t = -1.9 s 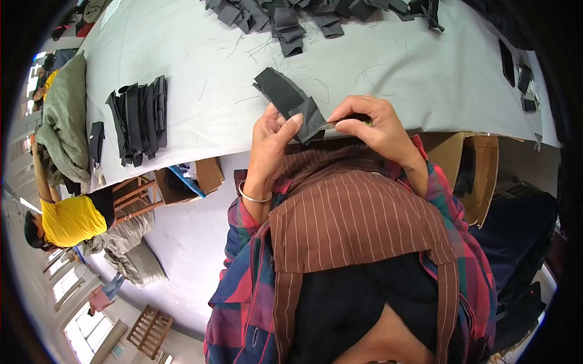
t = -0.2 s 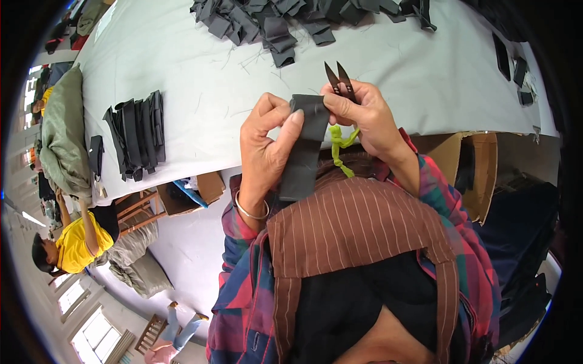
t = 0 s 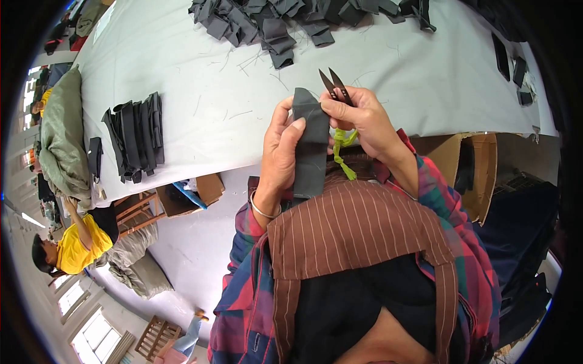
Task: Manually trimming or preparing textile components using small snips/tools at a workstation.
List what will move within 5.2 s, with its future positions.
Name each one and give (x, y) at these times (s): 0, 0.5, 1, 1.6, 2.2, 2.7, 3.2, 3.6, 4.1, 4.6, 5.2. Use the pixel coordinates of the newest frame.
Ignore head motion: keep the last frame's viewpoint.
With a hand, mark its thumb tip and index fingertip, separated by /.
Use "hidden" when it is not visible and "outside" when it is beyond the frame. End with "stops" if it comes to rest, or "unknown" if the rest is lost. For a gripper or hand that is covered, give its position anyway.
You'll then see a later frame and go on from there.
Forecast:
dark gray sewn fabric strip: (311, 143) (308, 149) (310, 151) (310, 152) (311, 153) (311, 153) (303, 152) (299, 152) (313, 146) (296, 125) (315, 116)
black thread snips with green ribbon: (339, 94) (337, 103) (338, 99) (334, 100) (321, 101) (318, 102) (333, 97) (333, 111) (351, 110) (323, 163) (326, 181)
left hand: (303, 118)/(313, 101) (302, 116)/(299, 95) (305, 119)/(307, 113) unknown
right hand: (324, 102)/(321, 107) (332, 108)/(328, 92) (335, 105)/(333, 97) (332, 106)/(332, 99) (315, 108)/(317, 100) (313, 109)/(316, 100) (326, 103)/(331, 95) (325, 115)/(328, 107) (324, 118)/(333, 114) (334, 148)/(315, 149) (326, 171)/(332, 172)

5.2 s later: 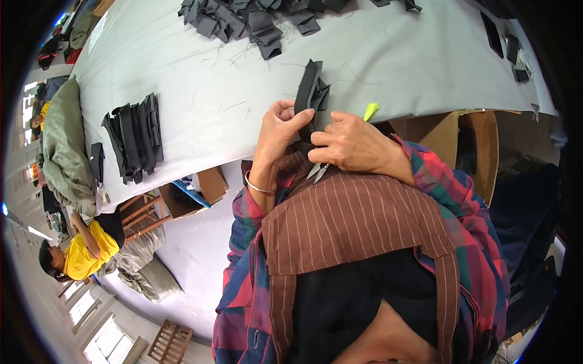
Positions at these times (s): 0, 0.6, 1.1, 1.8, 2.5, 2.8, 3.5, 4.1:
dark gray sewn fabric strip: (308, 102) (293, 90) (273, 102) (270, 103) (262, 104) stops
black thread snips with green ribbon: (323, 166) (327, 155) (327, 126) (324, 102) stops
left hand: (313, 109)/(300, 103) (291, 95)/(290, 79) (273, 114)/(264, 88) (270, 107)/(257, 90) (267, 113)/(252, 97) (266, 117)/(247, 99) (277, 116)/(258, 101) (277, 119)/(263, 99)
right hand: (323, 156)/(328, 156) (332, 142)/(335, 144) (335, 120)/(321, 117) (315, 105)/(311, 97) (319, 104)/(320, 101) (318, 105)/(318, 102) (318, 107)/(319, 101) (318, 111)/(321, 105)

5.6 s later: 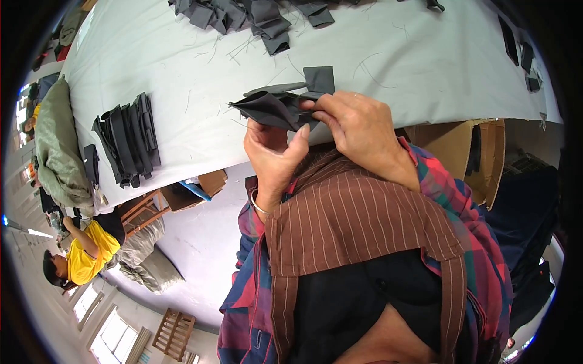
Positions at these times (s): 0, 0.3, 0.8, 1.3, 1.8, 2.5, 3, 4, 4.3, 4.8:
dark gray sewn fabric strip: (281, 107) (283, 109) (282, 112) (281, 112) (271, 98) (300, 130) (301, 122) (299, 126) stops
black thread snips with green ribbon: (317, 115) (318, 116) (318, 115) (315, 116) (316, 115) (334, 109) (333, 109) (329, 112) stops
left hand: (303, 126)/(280, 99) (311, 133)/(283, 106) (311, 135)/(283, 108) (313, 135)/(284, 110) (282, 113)/(268, 91) (292, 121)/(285, 103) (305, 129)/(296, 94) (292, 121)/(291, 106) (295, 133)/(296, 99) (298, 137)/(298, 101)
right hand: (318, 113)/(323, 110) (319, 114)/(325, 111) (322, 114)/(328, 113) (319, 116)/(325, 113) (327, 115)/(324, 109) (333, 110)/(332, 106) (335, 109)/(330, 106) (331, 113)/(327, 111) stops

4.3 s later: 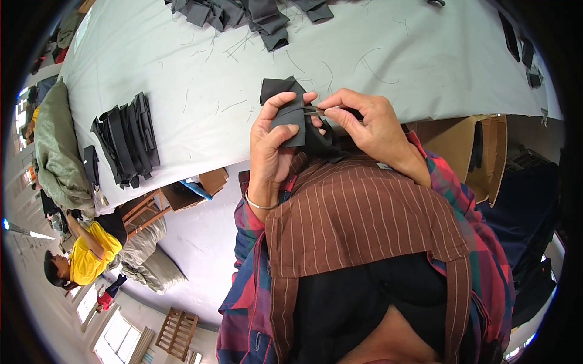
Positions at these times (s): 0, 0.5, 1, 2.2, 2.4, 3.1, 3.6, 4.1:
dark gray sewn fabric strip: (296, 120) (295, 121) (296, 126) (304, 137) (300, 141) (303, 153) (304, 167) (309, 175)
black thread snips with green ribbon: (330, 111) (330, 108) (327, 116) (329, 92) (328, 111) (329, 125) (329, 140) (348, 138)
left hand: (294, 130)/(295, 95) (298, 134)/(298, 98) (300, 140)/(299, 103) (291, 120)/(306, 107) (281, 121)/(299, 114) (281, 132)/(308, 124) (281, 147)/(307, 141) (290, 159)/(313, 146)
right hand: (330, 111)/(325, 106) (333, 109)/(330, 106) (328, 115)/(325, 110) (322, 99)/(323, 88) (328, 114)/(328, 102) (329, 130)/(327, 121) (330, 143)/(329, 135) (341, 143)/(343, 136)

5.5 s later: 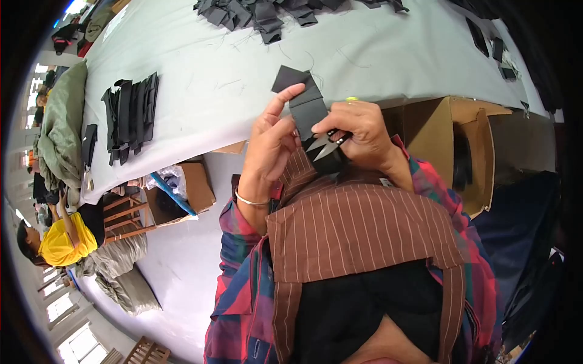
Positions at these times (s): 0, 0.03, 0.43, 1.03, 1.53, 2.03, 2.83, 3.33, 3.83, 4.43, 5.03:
dark gray sewn fabric strip: (309, 115) (309, 117) (290, 109) (297, 113) (295, 119) (288, 101) (294, 71) (304, 71) (304, 75) (297, 75) (295, 76)
black thread snips with green ribbon: (332, 140) (332, 140) (326, 110) (317, 108) (314, 79) (309, 54) (305, 70) (325, 33) (314, 42) (327, 31) (325, 39)
left hand: (299, 119)/(300, 90) (297, 120)/(300, 90) (303, 122)/(285, 88) (309, 131)/(295, 94) (306, 140)/(302, 115) (282, 106)/(282, 102) (277, 64)/(289, 67) (290, 60)/(296, 71) (292, 67)/(295, 76) (282, 67)/(286, 73) (281, 65)/(284, 74)
right hand: (333, 133)/(320, 129) (334, 133)/(321, 130) (318, 120)/(316, 103) (311, 114)/(311, 105) (299, 98)/(295, 85) (289, 66)/(291, 65) (314, 72)/(298, 60) (323, 42)/(319, 28) (315, 45)/(310, 35) (324, 40)/(322, 26) (326, 45)/(324, 33)

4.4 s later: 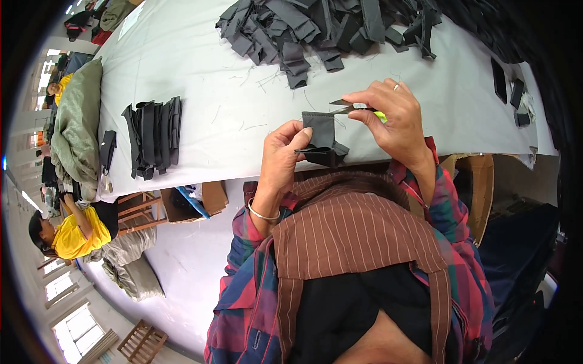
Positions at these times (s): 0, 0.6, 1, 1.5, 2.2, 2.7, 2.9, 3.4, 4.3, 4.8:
dark gray sewn fabric strip: (321, 139) (319, 140) (316, 147) (287, 106) (291, 115) (292, 115) (289, 117) (290, 118) (316, 170) (316, 145)
black thread snips with green ribbon: (355, 107) (352, 113) (358, 113) (352, 130) (349, 131) (345, 132) (343, 134) (336, 143) (326, 155) (337, 171)
left hand: (309, 129)/(311, 136) (307, 127)/(310, 136) (301, 131)/(303, 132) (297, 137)/(282, 139) (301, 139)/(285, 144) (302, 138)/(288, 142) (296, 143)/(288, 142) (297, 147)/(292, 145) (303, 141)/(309, 143) (320, 148)/(318, 143)
right hand: (351, 115)/(351, 101) (351, 119)/(352, 109) (358, 117)/(360, 108) (347, 131)/(344, 128) (344, 133)/(343, 130) (339, 134)/(341, 128) (340, 137)/(343, 129) (329, 149)/(337, 142) (323, 157)/(318, 150) (340, 156)/(332, 155)

